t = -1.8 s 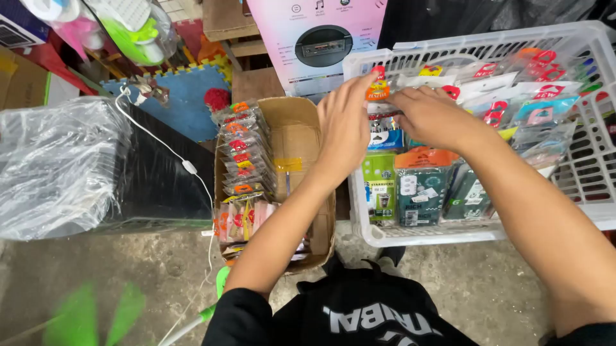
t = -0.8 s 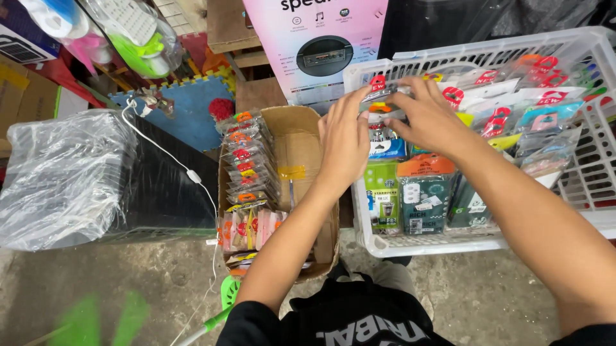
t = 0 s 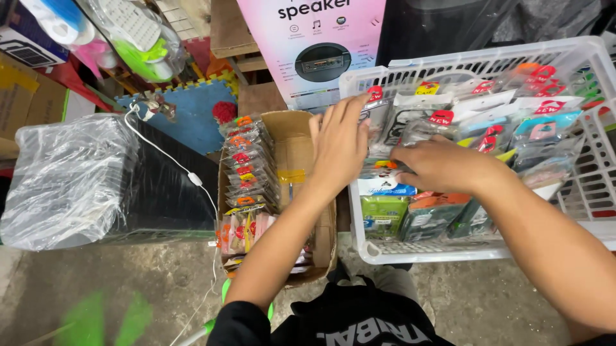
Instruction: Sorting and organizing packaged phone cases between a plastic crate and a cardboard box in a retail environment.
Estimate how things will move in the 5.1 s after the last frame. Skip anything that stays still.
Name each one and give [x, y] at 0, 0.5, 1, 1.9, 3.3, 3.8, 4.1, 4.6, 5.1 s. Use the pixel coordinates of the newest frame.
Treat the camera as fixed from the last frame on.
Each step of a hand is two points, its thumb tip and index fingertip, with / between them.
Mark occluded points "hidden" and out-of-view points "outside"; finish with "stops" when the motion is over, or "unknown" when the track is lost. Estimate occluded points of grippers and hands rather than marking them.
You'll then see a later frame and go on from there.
dark phone case packet with red tag: [375, 111] [386, 121] [382, 125] [252, 244] [264, 288] [267, 287] [268, 286] [281, 279] [270, 278]
clear phone case packet with orange tag: [384, 165] [385, 166] [386, 163] [389, 158] [394, 150] [380, 116] stops
left hand: [365, 123]/[368, 94] [367, 115]/[368, 111] [365, 110]/[372, 104] [218, 231]/[218, 225] [257, 283]/[258, 278] [259, 283]/[261, 276] [264, 284]/[264, 275] [272, 282]/[272, 279] [270, 285]/[268, 270]
right hand: [400, 182]/[398, 165] [408, 185]/[393, 160] [407, 182]/[395, 155] [410, 184]/[399, 141] [406, 171]/[396, 130] [299, 314]/[284, 272] [286, 289]/[282, 274] [298, 280]/[298, 276] [287, 293]/[281, 273]

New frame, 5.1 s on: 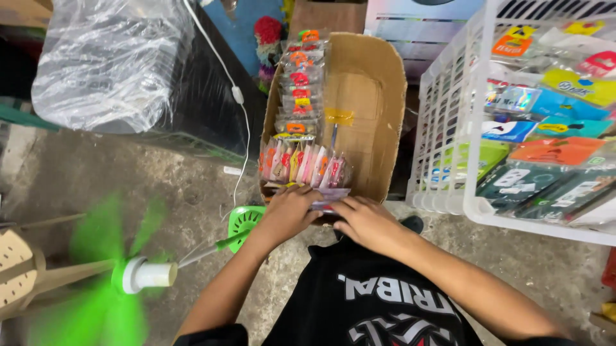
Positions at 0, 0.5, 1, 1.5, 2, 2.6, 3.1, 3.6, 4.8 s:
dark phone case packet with red tag: [325, 208] [382, 210] hidden hidden hidden hidden hidden hidden hidden
clear phone case packet with orange tag: [513, 42] [513, 42] [565, 44] [543, 59] hidden hidden hidden hidden hidden
left hand: [319, 215]/[319, 200] [516, 110]/[530, 86] [548, 25]/[569, 11] [541, 32]/[557, 12] [565, 62]/[553, 61] [578, 21]/[590, 8] [549, 58]/[566, 47] [561, 53]/[574, 33] [502, 79]/[534, 61]
right hand: [337, 226]/[332, 206] [562, 113]/[549, 70] [540, 103]/[528, 82] [546, 146]/[526, 137] [573, 87]/[578, 63] [572, 117]/[562, 113] [569, 97]/[573, 76] [555, 100]/[567, 67] [543, 126]/[527, 104]

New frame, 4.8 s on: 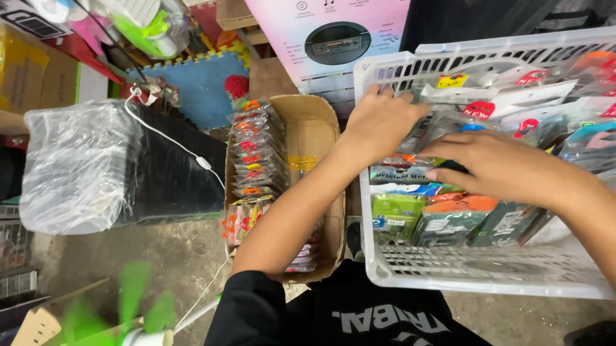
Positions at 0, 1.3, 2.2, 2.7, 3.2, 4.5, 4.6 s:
dark green phone case packet with yellow tag: hidden [425, 115] [254, 94] [282, 100] [290, 112] [288, 147] [294, 141]
left hand: [396, 133]/[421, 113] [416, 113]/[429, 113] [208, 61]/[208, 55] [257, 87]/[250, 58] [269, 107]/[277, 102] [295, 132]/[295, 100] [299, 167]/[306, 138]
right hand: [425, 182]/[418, 157] [440, 150]/[434, 130] [251, 77]/[256, 37] [278, 90]/[284, 78] [298, 102]/[298, 100] [290, 292]/[288, 236] [334, 294]/[334, 242]

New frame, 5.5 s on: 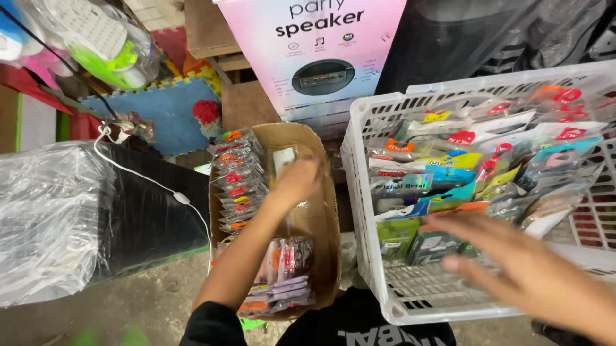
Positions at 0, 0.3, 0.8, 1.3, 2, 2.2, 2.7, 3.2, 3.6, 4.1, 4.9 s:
left hand: [325, 171]/[319, 166] [402, 157]/[403, 147] [407, 182]/[394, 181] [391, 168]/[396, 165] [383, 142]/[394, 126] [382, 147]/[384, 147] [375, 153]/[375, 152] [393, 160]/[396, 138] [388, 171]/[386, 169] [377, 153]/[384, 141] [407, 153]/[404, 131]
right hand: [436, 263]/[418, 215] [426, 178]/[416, 151] [439, 190]/[425, 182] [439, 193]/[428, 179] [434, 190]/[424, 174] [436, 186]/[422, 172] [441, 234]/[426, 223] [428, 212]/[419, 201] [431, 205]/[418, 170] [443, 260]/[427, 236] [416, 238]/[407, 222]

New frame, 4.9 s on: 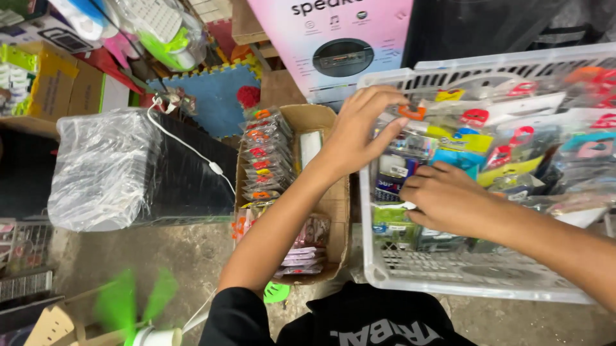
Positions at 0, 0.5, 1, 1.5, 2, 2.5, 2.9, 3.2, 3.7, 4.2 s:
lime green Starbucks phone case packet: [393, 221] [440, 185] [309, 92] [269, 103] [286, 119] [294, 129] [290, 126] [291, 118] [295, 104] [295, 104]
left hand: [401, 124]/[400, 102] [307, 174]/[304, 162] [322, 190]/[326, 174] [292, 129]/[289, 120] [284, 122]/[283, 117] [287, 126]/[289, 124] [285, 124]/[283, 110] [284, 126]/[282, 106] [298, 155]/[293, 122] [301, 179]/[308, 156]
right hand: [414, 217]/[407, 201] [475, 202]/[472, 187] [349, 106]/[355, 86] [285, 101]/[285, 92] [301, 120]/[301, 116] [304, 128]/[304, 126] [296, 116]/[293, 111] [299, 115]/[300, 100] [317, 183]/[329, 178] [325, 165]/[329, 155]

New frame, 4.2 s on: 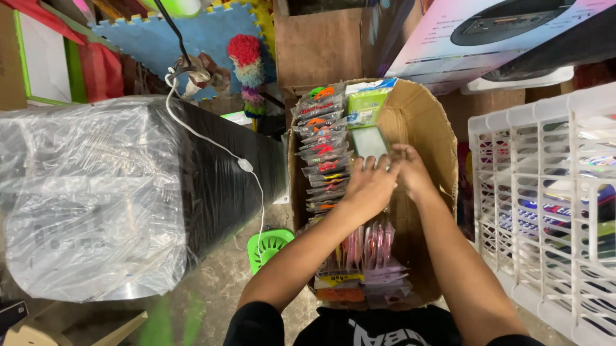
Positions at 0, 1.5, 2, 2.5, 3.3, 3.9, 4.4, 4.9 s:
dark green phone case packet with yellow tag: [370, 146] [379, 106] stops
left hand: [386, 187]/[395, 158] outside outside outside outside outside outside outside
right hand: [393, 160]/[394, 146] outside outside outside outside outside outside outside

